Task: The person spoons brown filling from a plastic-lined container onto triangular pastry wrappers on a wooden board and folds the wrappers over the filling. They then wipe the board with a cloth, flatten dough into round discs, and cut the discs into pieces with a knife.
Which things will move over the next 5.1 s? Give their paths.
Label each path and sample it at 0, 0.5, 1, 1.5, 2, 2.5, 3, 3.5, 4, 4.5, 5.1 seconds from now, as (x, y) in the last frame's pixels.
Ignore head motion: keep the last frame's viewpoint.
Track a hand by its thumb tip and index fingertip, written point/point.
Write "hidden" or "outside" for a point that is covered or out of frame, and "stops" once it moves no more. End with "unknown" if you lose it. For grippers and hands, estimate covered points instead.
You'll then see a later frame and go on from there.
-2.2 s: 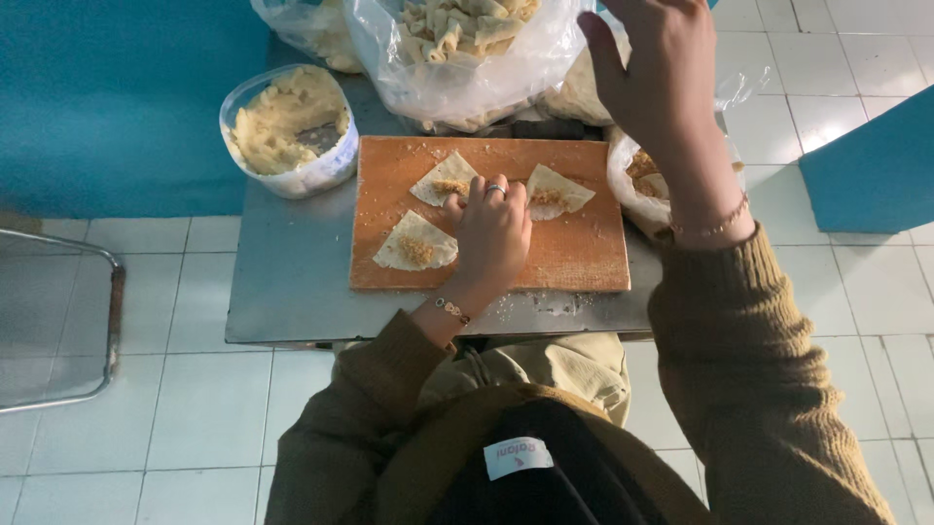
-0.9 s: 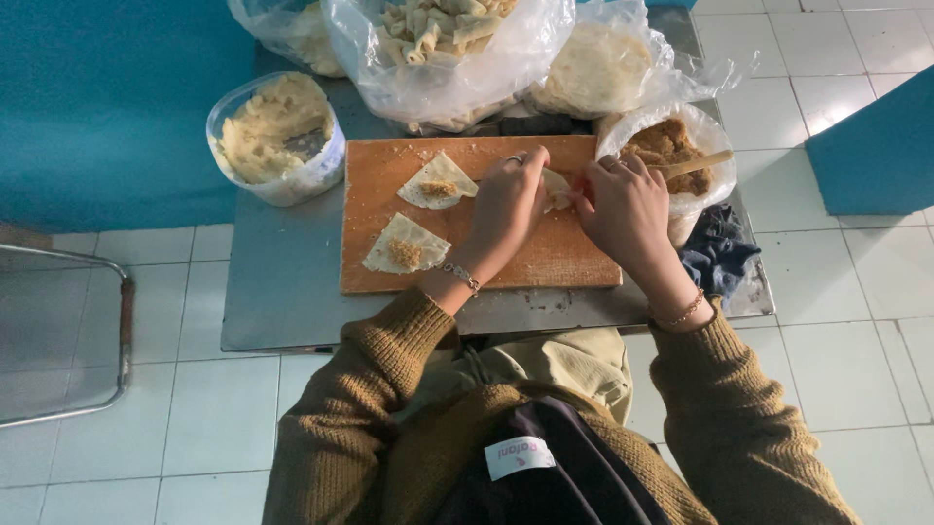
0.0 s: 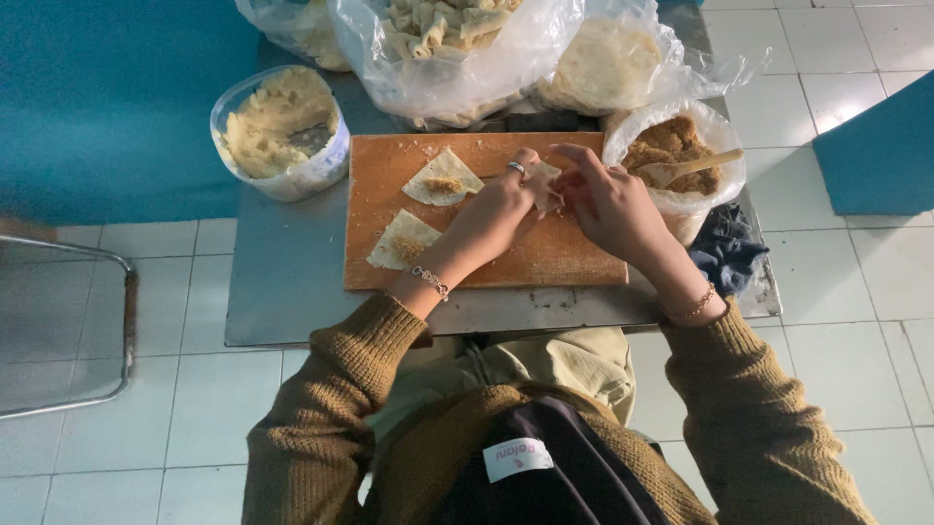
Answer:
triangular pastry wrapper with filling: (544, 187) (545, 186) (543, 180) (537, 178) (534, 176) (530, 171) (528, 166) (533, 164) (529, 159) (522, 153) (509, 156)
triangular pastry wrapper with filling: (403, 242) (403, 242) (403, 242) (403, 242) (403, 242) (403, 242) (403, 242) (403, 242) (403, 242) (403, 242) (399, 263)
left hand: (539, 211)/(542, 186) (526, 197)/(531, 196) (535, 198)/(529, 193) (541, 196)/(526, 188) (508, 192)/(520, 181) (525, 189)/(521, 181) (513, 192)/(511, 188) (511, 182)/(509, 178) (526, 179)/(511, 173) (517, 171)/(511, 153) (408, 255)/(403, 250)
right hand: (569, 194)/(556, 147) (558, 218)/(546, 168) (566, 201)/(553, 180) (553, 191)/(545, 182) (557, 200)/(545, 186) (547, 191)/(539, 183) (546, 177)/(542, 165) (555, 185)/(541, 174) (545, 181)/(540, 166) (552, 178)/(525, 149) (513, 160)/(511, 149)

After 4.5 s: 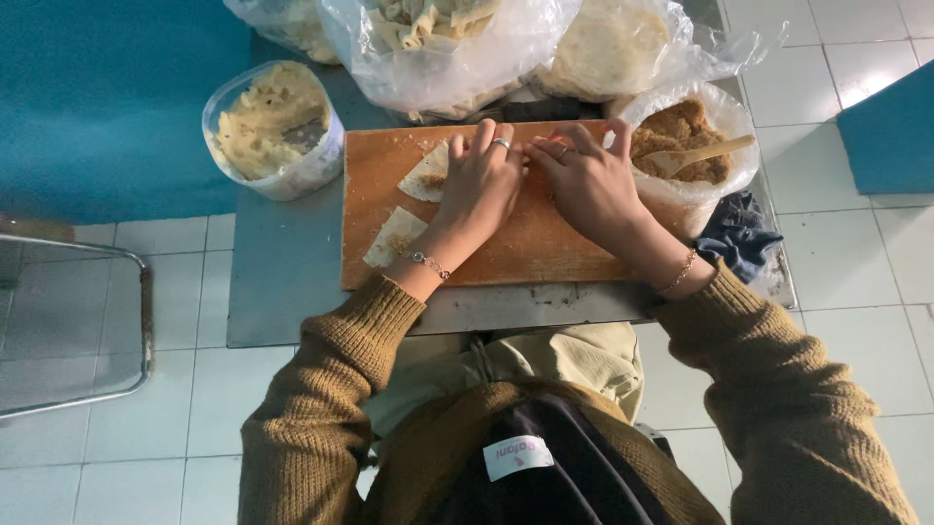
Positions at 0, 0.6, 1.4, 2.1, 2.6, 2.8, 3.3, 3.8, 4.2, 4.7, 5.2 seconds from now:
triangular pastry wrapper with filling: (394, 238) (417, 256) (403, 257) stops
left hand: (523, 165)/(517, 149) (425, 246)/(420, 242) (386, 198)/(380, 198) (414, 183)/(412, 175) (430, 189)/(432, 172) (426, 192)/(429, 163) (424, 211)/(424, 194) (423, 199)/(416, 190) (426, 182)/(413, 166) (424, 194)/(414, 183) (420, 187)/(411, 178)
right hand: (556, 172)/(530, 145) (519, 157)/(517, 146) (464, 203)/(481, 189) (453, 191)/(463, 151) (449, 188)/(455, 136) (445, 194)/(436, 136) (449, 220)/(425, 161) (450, 187)/(440, 180) (444, 183)/(432, 180) (448, 200)/(435, 183) (451, 189)/(441, 179)

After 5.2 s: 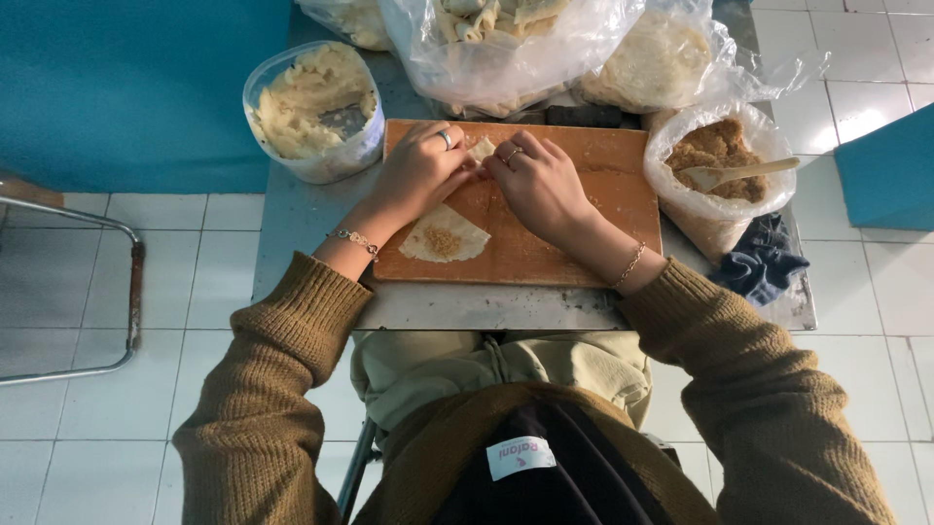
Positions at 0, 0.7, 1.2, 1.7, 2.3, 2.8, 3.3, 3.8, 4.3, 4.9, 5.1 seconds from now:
triangular pastry wrapper with filling: (480, 153) (481, 149) (481, 146) (474, 133) hidden hidden hidden hidden hidden hidden hidden
left hand: (470, 175)/(462, 166) (471, 158)/(463, 156) (473, 152)/(471, 149) (443, 155)/(450, 142) (404, 259)/(391, 249) (408, 254)/(403, 255) (431, 246)/(429, 232) (442, 256)/(451, 235) (429, 273)/(439, 238) (440, 263)/(429, 245) (443, 250)/(432, 240)
right hand: (499, 180)/(491, 169) (494, 162)/(493, 156) (498, 151)/(487, 144) (484, 138)/(483, 126) (539, 38)/outside (472, 252)/(484, 240) (471, 249)/(474, 224) (462, 255)/(458, 201) (467, 280)/(447, 226) (463, 250)/(450, 208) (457, 247)/(454, 226)

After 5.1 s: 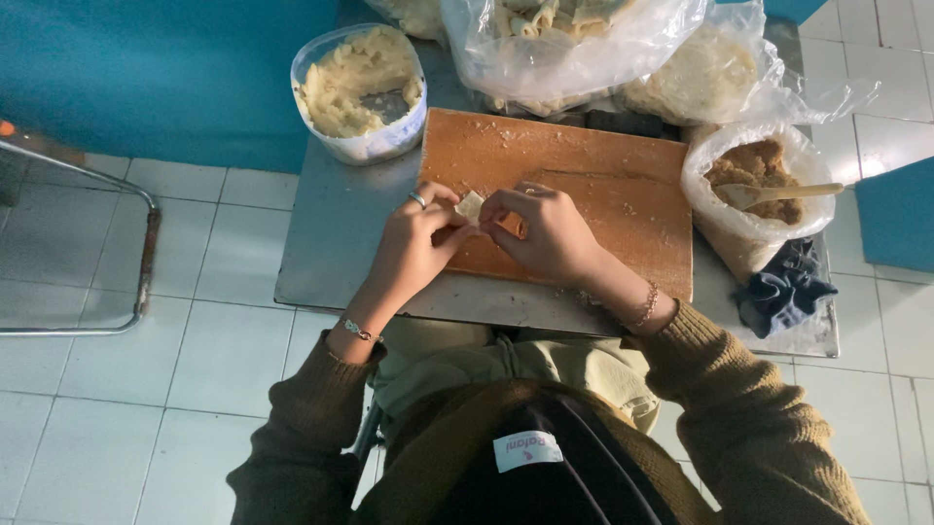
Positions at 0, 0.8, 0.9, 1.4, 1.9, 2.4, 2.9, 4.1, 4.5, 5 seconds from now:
triangular pastry wrapper with filling: (470, 211) (474, 207) (475, 204) (477, 198) (479, 194) (480, 188) (474, 185) hidden hidden hidden
dark blue cloth: (784, 290) (784, 290) (784, 290) (784, 290) (784, 290) (784, 290) (784, 290) (818, 288) (863, 268) (505, 140)
left hand: (472, 232)/(464, 223) (469, 240)/(467, 226) (478, 228)/(464, 220) (475, 223)/(464, 210) (477, 211)/(467, 197) (477, 208)/(473, 189) (455, 200)/(467, 181) (601, 261)/(565, 182) (456, 189)/(418, 129) (420, 193)/(408, 144)
right hand: (486, 230)/(486, 212) (494, 236)/(489, 221) (486, 233)/(488, 218) (492, 227)/(484, 208) (497, 224)/(481, 208) (496, 211)/(486, 197) (505, 194)/(484, 176) (789, 281)/(808, 238) (865, 268)/(869, 247) (514, 190)/(489, 163)

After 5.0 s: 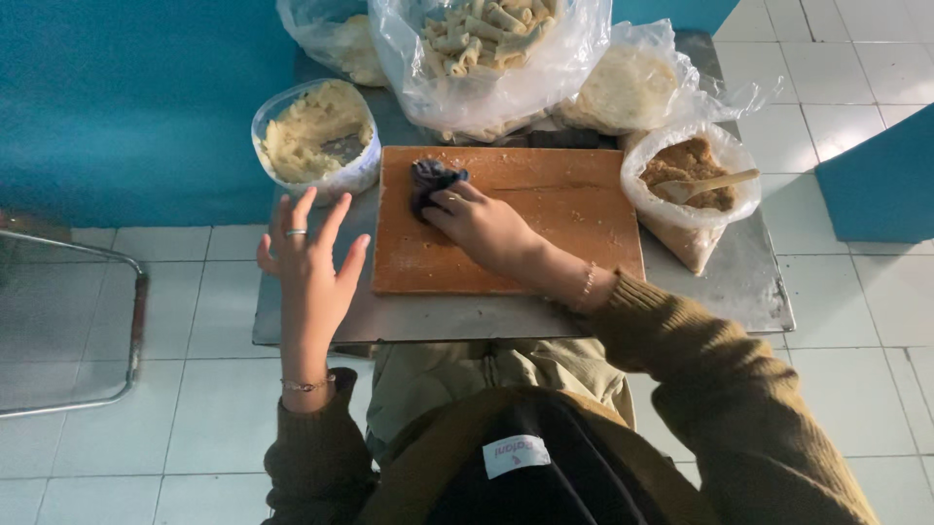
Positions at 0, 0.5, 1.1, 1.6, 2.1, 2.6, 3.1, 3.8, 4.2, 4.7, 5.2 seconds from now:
dark blue cloth: (433, 185) (657, 254) (674, 257) (521, 255) (419, 325) (358, 332) (738, 289) (682, 276) (868, 277) (831, 259) (747, 250)
wooden cutting board: (506, 219) (506, 219) (506, 219) (506, 219) (506, 219) (506, 219) (506, 219) (506, 219) (505, 218) (500, 224) (514, 180)
left hand: (366, 241)/(348, 199) (384, 243)/(369, 205) (394, 255)/(379, 218) (407, 299)/(399, 227) (410, 298)/(407, 252) (395, 294)/(413, 227) (407, 301)/(425, 251) (514, 308)/(536, 278) (622, 321)/(651, 292) (634, 342)/(623, 330) (598, 319)/(591, 287)
right hand: (456, 226)/(428, 205) (686, 256)/(662, 223) (681, 274)/(672, 255) (552, 288)/(536, 261) (482, 356)/(440, 327) (402, 350)/(364, 319) (766, 311)/(757, 282) (676, 293)/(657, 265) (874, 285)/(880, 263) (852, 275)/(859, 246) (554, 283)/(538, 264)

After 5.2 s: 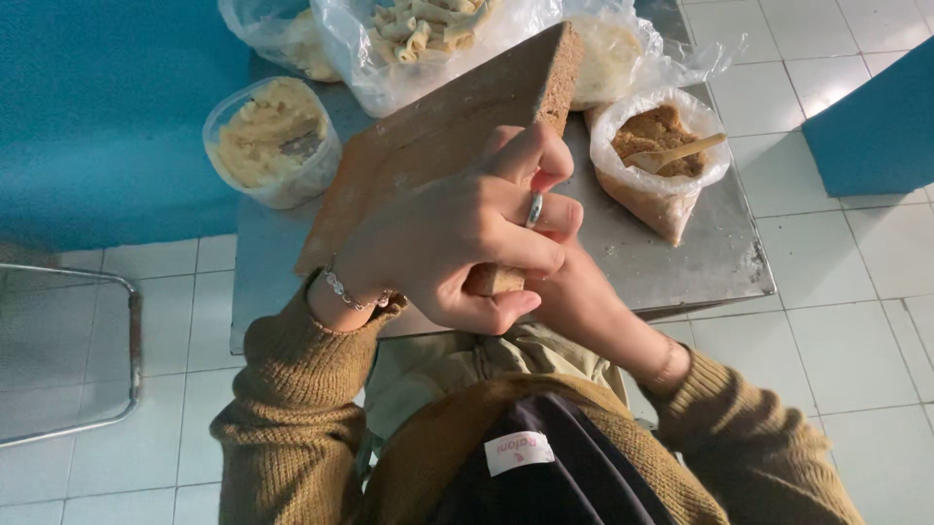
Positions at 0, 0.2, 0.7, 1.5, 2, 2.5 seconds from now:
dark blue cloth: (698, 218) (670, 217) (612, 215) (630, 240) (641, 256) (898, 201)
wooden cutting board: (445, 168) (445, 166) (446, 171) (457, 182) (456, 183) (474, 199)
left hand: (527, 305)/(516, 273) (523, 311)/(528, 284) (545, 308)/(540, 283) (564, 317)/(543, 281) (573, 315)/(553, 286) (631, 271)/(611, 267)
right hand: (511, 268)/(493, 250) (469, 298)/(450, 280) (607, 250)/(597, 211) (551, 297)/(537, 278) (658, 302)/(637, 254) (915, 188)/(933, 155)

